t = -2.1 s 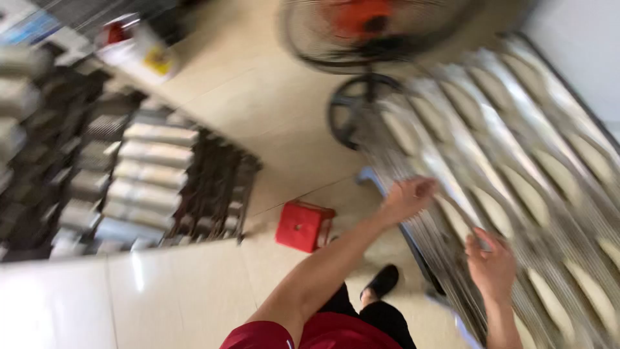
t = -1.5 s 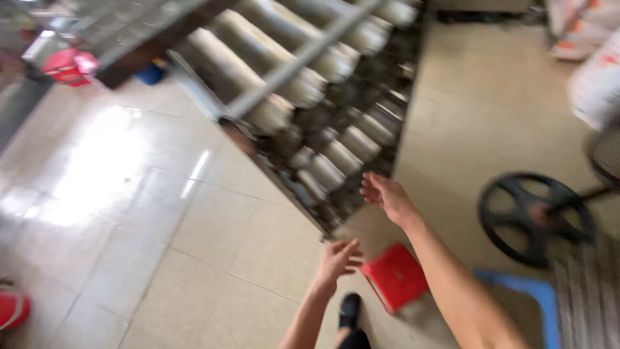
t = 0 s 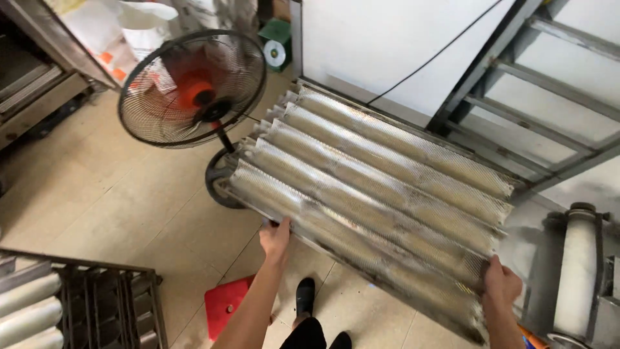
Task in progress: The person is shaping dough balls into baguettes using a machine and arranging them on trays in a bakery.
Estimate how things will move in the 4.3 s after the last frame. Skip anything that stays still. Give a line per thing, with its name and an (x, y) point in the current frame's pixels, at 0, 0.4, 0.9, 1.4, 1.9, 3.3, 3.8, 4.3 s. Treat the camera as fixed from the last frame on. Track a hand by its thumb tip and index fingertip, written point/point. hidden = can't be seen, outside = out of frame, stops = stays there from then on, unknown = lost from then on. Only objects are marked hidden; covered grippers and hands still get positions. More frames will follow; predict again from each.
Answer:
perforated metal baguette tray: (373, 204) (357, 175) (229, 184) hidden hidden hidden hidden hidden
left hand: (288, 218)/(284, 222) (290, 185)/(279, 192) (222, 244)/(209, 240) outside unknown
right hand: (494, 257)/(492, 266) (464, 221)/(464, 235) (231, 248)/(212, 241) outside unknown

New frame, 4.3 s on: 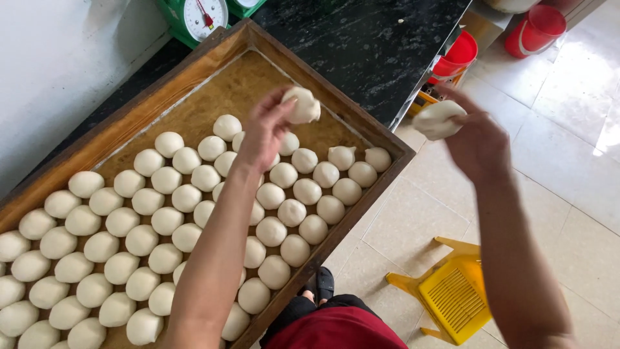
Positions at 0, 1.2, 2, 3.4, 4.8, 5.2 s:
white dough ball: (439, 119) outside outside hidden hidden hidden
white dough ball: (302, 105) outside outside hidden hidden hidden
left hand: (298, 105)/(299, 96) outside outside outside outside outside
right hand: (452, 117)/(434, 96) outside outside outside outside outside

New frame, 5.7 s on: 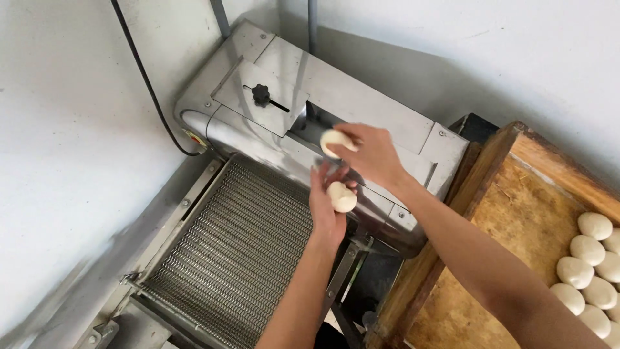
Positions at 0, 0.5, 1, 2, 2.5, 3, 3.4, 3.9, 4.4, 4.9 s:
white dough ball: (341, 197) (345, 159) hidden hidden hidden hidden hidden hidden hidden hidden
left hand: (315, 167)/(335, 161) (300, 163)/(327, 148) (261, 277)/(288, 263) outside outside outside outside outside outside outside
right hand: (330, 148)/(332, 133) (339, 167)/(338, 142) (432, 181)/(428, 158) outside outside outside outside outside outside outside

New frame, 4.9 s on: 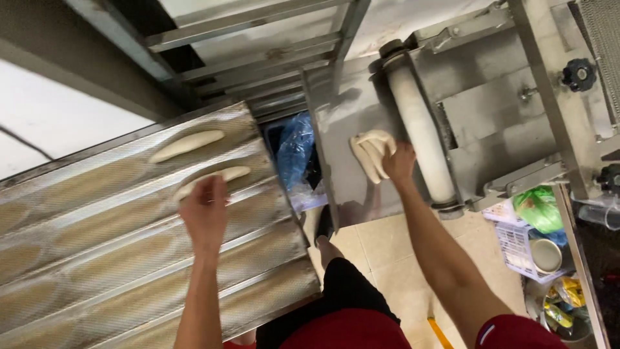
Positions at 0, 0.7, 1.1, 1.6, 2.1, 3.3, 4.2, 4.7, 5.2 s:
shaped dough log: (382, 140) (284, 195) (236, 209) (231, 209) stops
shaped dough log: (367, 156) (367, 156) (367, 156) (378, 147) (306, 218) (257, 243) stops
shaped dough log: (375, 158) (375, 158) (375, 158) (375, 158) (375, 158) (375, 175) (277, 280) stops
shaped dough log: (364, 160) (364, 160) (364, 160) (364, 160) (364, 160) (364, 160) (367, 156) (296, 160) (97, 175)
left hand: (218, 177)/(215, 178) (250, 194)/(263, 190) (202, 215)/(198, 220) (296, 192)/(292, 188) (285, 218)/(290, 209) (340, 199)/(331, 189) (263, 272)/(259, 266) (271, 186)/(269, 178) (56, 182)/(65, 175)
right hand: (384, 143)/(395, 136) (287, 210)/(275, 189) (266, 204)/(260, 189) (375, 151)/(388, 142) (318, 227)/(307, 205) (394, 173)/(377, 174) (368, 174)/(378, 159) (306, 177)/(299, 159) (97, 189)/(81, 179)

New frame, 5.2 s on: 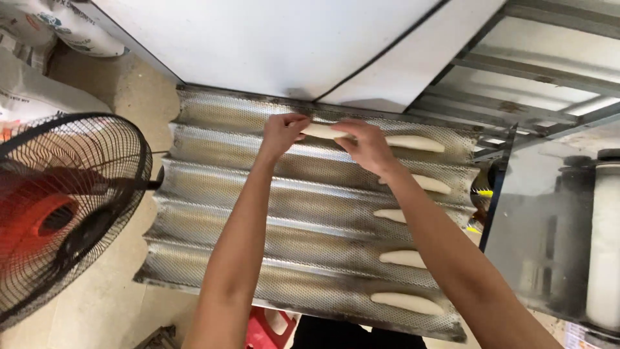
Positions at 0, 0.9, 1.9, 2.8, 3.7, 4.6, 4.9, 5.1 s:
left hand: (311, 122)/(313, 120) outside outside outside outside outside outside outside
right hand: (339, 144)/(333, 130) outside outside outside outside outside outside outside

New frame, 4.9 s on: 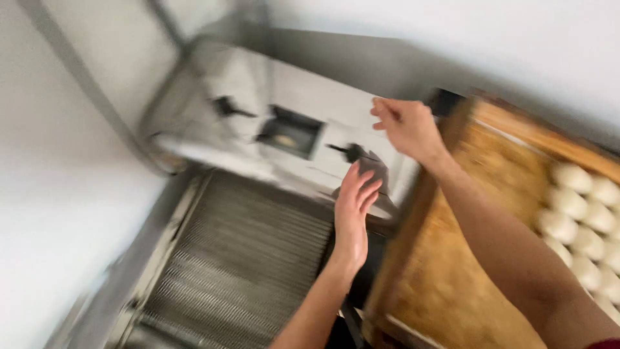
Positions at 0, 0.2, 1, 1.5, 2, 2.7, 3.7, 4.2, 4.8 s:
white dough ball: outside outside outside outside (299, 143) hidden hidden hidden hidden
white dough ball: (615, 195) (615, 195) (615, 195) outside (309, 208) (281, 142) hidden hidden hidden
white dough ball: (572, 177) (572, 177) (579, 191) outside (309, 242) (308, 199) hidden hidden hidden
left hand: (359, 183)/(360, 166) (508, 198)/(492, 183) (610, 164)/(589, 172) outside (300, 209)/(311, 199) (271, 188)/(300, 172) outside/(229, 345) outside outside
right hand: (379, 109)/(375, 105) (536, 162)/(529, 156) outside outside (302, 149)/(302, 136) (287, 143)/(283, 136) (389, 214)/(386, 208) outside outside

